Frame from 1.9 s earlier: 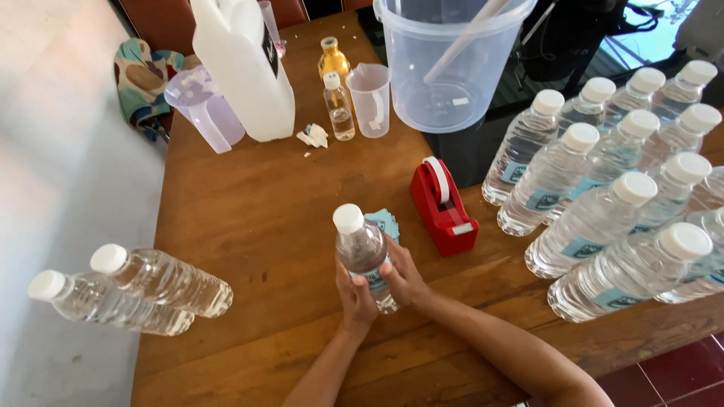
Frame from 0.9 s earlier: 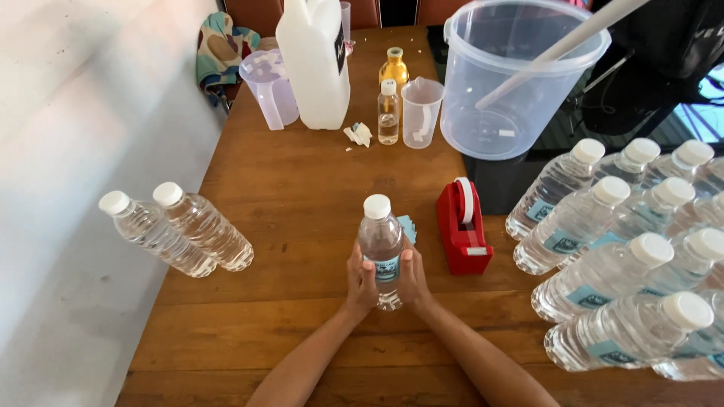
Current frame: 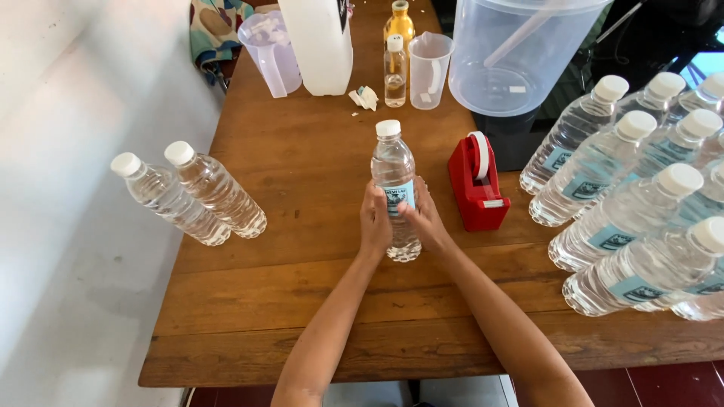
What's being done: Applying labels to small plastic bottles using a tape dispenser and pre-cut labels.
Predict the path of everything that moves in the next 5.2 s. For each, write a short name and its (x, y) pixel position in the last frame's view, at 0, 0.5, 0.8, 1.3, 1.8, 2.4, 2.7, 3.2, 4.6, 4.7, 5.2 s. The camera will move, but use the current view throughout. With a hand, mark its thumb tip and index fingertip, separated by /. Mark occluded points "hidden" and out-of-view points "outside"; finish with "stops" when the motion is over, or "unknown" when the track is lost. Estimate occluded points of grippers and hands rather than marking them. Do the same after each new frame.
clear water bottle with white cap and blue label: (396, 192) (394, 192) (397, 193) (401, 195) (399, 203) stops
left hand: (383, 190)/(389, 172) (382, 202)/(378, 171) (381, 205)/(381, 172) (381, 206)/(382, 172) (396, 219)/(387, 185) (381, 212)/(395, 183) (403, 218)/(395, 195) (378, 212)/(397, 194) (393, 211)/(396, 188) (399, 212)/(395, 185) (379, 212)/(392, 181)
right hand: (392, 200)/(393, 176) (404, 195)/(394, 179) (416, 197)/(395, 178) (415, 202)/(402, 182) (402, 214)/(396, 187) (435, 204)/(401, 182) (396, 223)/(397, 199) (427, 202)/(396, 199) (392, 221)/(396, 187) (402, 215)/(400, 187) (422, 204)/(401, 180)

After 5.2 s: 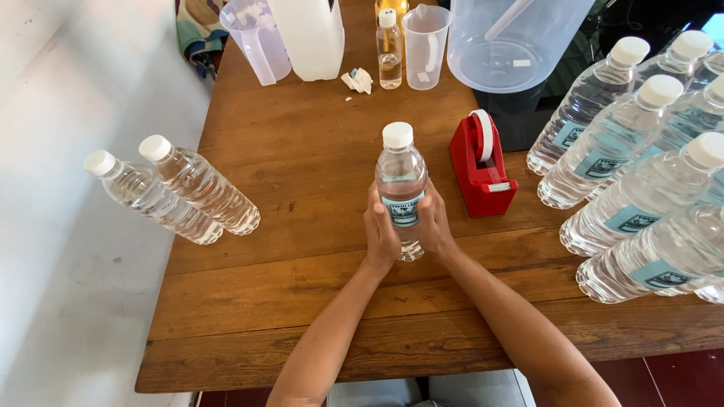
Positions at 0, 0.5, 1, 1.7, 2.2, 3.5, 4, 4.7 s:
left hand: (375, 204)/(389, 170) (394, 205)/(391, 173) (388, 206)/(391, 172) (385, 201)/(388, 170) (383, 203)/(388, 169) (395, 207)/(389, 193) (372, 208)/(391, 194) (367, 204)/(390, 195)
right hand: (422, 193)/(399, 168) (419, 194)/(398, 170) (399, 205)/(399, 176) (390, 210)/(402, 173) (427, 192)/(402, 174) (407, 208)/(397, 180) (429, 194)/(392, 179) (429, 191)/(393, 180)

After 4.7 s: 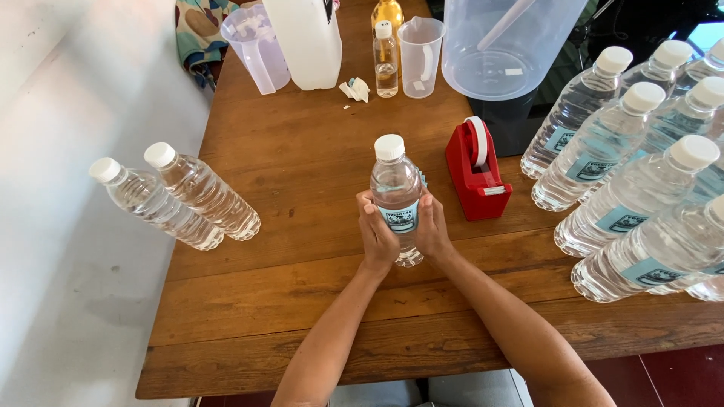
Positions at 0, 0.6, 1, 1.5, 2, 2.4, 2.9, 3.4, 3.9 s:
left hand: (366, 206)/(388, 198) (388, 206)/(387, 182) (378, 206)/(384, 174) (395, 208)/(385, 171) (378, 203)/(385, 170) (397, 217)/(388, 182) (399, 216)/(391, 196) (371, 210)/(393, 200) (373, 204)/(392, 203)
right hand: (426, 192)/(391, 182) (396, 212)/(399, 181) (427, 191)/(395, 181) (397, 206)/(407, 170) (430, 193)/(405, 170) (412, 210)/(398, 171) (419, 201)/(395, 179) (436, 193)/(395, 181) (437, 201)/(400, 182)

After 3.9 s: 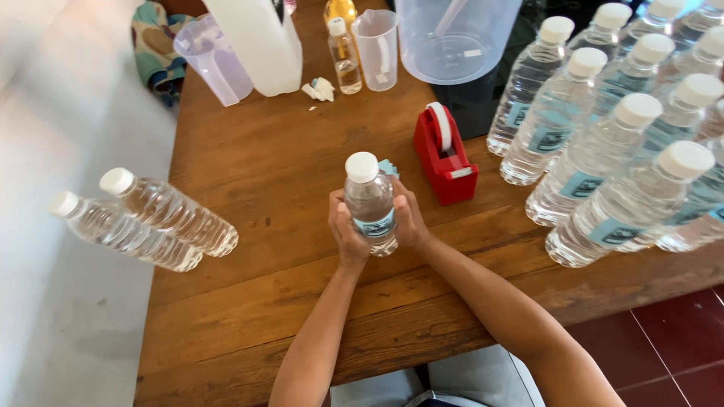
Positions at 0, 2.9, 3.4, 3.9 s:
clear water bottle with white cap and blue label: (371, 208) outside outside outside
left hand: (341, 204)/(360, 200) outside outside outside

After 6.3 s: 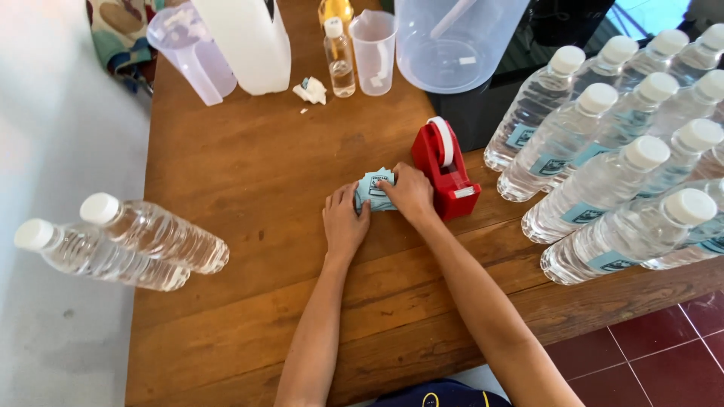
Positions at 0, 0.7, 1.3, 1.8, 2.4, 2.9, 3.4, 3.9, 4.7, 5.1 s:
light blue printed label: (377, 187) (371, 199) (370, 251) stops
strip of clear tape: hidden hidden hidden hidden (452, 178) (459, 173) (469, 202) (470, 207) (471, 214) (471, 217)
left hand: (367, 203)/(358, 184) (356, 196)/(361, 187) (354, 263)/(354, 250) (360, 267)/(361, 257) (384, 267)/(387, 256) (444, 216)/(433, 183) (444, 214)/(435, 181) (459, 213)/(465, 208) (462, 204)/(468, 197) (460, 201)/(467, 196)
right hand: (377, 184)/(393, 180) (379, 190)/(376, 187) (372, 247)/(374, 236) (409, 199)/(407, 199) (452, 181)/(453, 182) (458, 184)/(459, 181) (471, 218)/(472, 216) (475, 221)/(475, 228) (473, 227)/(473, 229) (476, 232)/(476, 237)

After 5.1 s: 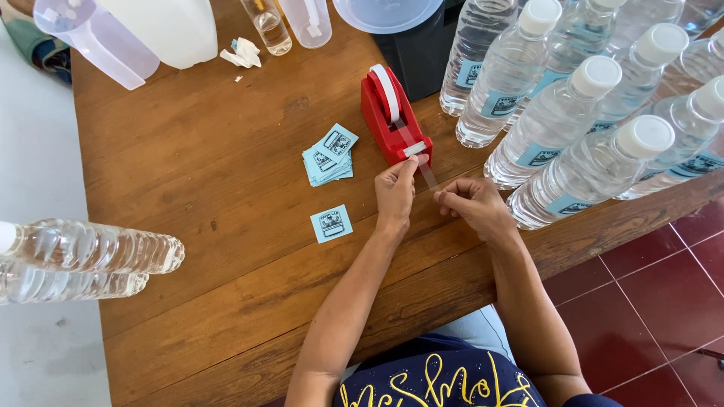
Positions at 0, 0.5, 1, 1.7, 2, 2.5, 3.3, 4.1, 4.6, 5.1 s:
light blue printed label: (331, 224) (331, 224) (331, 224) (331, 224) (331, 224) (331, 224) (331, 224) (331, 225) (335, 222) (317, 208)
strip of clear tape: (429, 176) (431, 179) (429, 188) (357, 217) (313, 216) (308, 216) (319, 203) (325, 227) (330, 226) (309, 217)
left hand: (416, 161)/(424, 153) (425, 154)/(428, 154) (426, 165)/(429, 171) (335, 208)/(333, 196) (287, 217)/(279, 200) (276, 215)/(277, 199) (290, 210)/(289, 202) (308, 235)/(310, 230) (313, 235)/(313, 232) (283, 230)/(282, 222)
right hand: (434, 193)/(435, 198) (442, 189)/(437, 205) (431, 208)/(437, 217) (379, 226)/(374, 223) (331, 224)/(309, 185) (332, 216)/(318, 191) (344, 193)/(339, 180) (344, 223)/(350, 206) (349, 224)/(352, 205) (328, 212)/(339, 192)

